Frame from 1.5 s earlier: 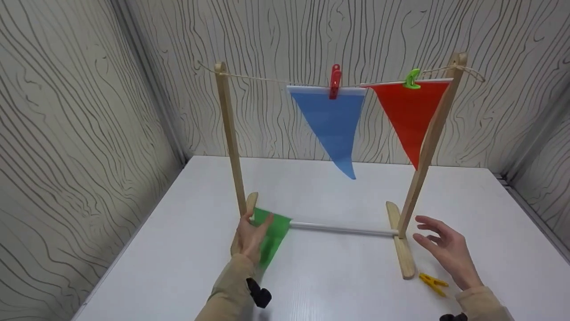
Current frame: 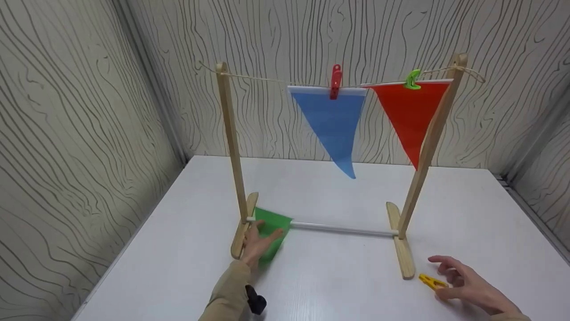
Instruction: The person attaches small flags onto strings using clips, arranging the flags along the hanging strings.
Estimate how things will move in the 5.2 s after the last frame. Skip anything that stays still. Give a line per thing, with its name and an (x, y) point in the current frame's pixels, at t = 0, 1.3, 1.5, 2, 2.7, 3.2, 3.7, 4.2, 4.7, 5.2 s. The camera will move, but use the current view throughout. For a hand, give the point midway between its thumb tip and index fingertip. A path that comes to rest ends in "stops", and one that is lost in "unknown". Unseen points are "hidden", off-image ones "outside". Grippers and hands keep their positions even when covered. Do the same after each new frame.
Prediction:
yellow clothespin: (433, 284) (431, 281) (430, 279) (428, 271) (429, 254) (426, 246) (421, 243) (413, 237) (405, 230) (402, 225)
right hand: (438, 279) (439, 289) (438, 287) (436, 277) (438, 262) (436, 255) (431, 254) (423, 247) (413, 238) (412, 235)

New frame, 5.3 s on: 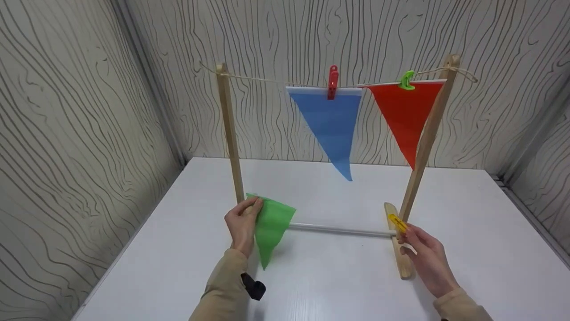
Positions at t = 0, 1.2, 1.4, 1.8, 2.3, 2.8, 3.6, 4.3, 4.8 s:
green triangular flag: (271, 223) (274, 203) (273, 199) (271, 187) (270, 178) (269, 168) (262, 149) (256, 133) (255, 124)
yellow clothespin: (399, 224) (377, 198) (378, 196) (377, 183) (372, 167) (363, 150) (337, 118) (308, 98) (290, 84)
left hand: (268, 206) (263, 188) (261, 184) (257, 175) (254, 168) (250, 157) (238, 137) (232, 120) (230, 110)
right hand: (408, 234) (395, 211) (397, 203) (396, 189) (391, 174) (383, 156) (359, 124) (327, 105) (305, 88)

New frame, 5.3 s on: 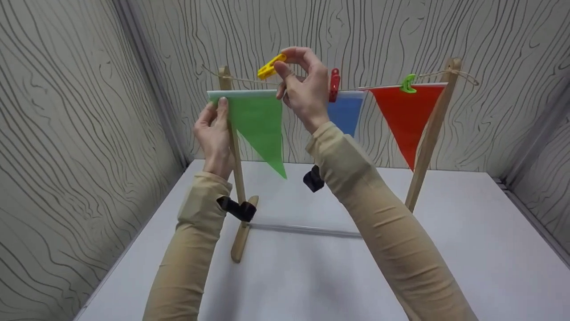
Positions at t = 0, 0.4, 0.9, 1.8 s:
yellow clothespin: (272, 66) (263, 70) (262, 75) (259, 79)
right hand: (285, 67) (273, 69) (270, 72) (264, 75)

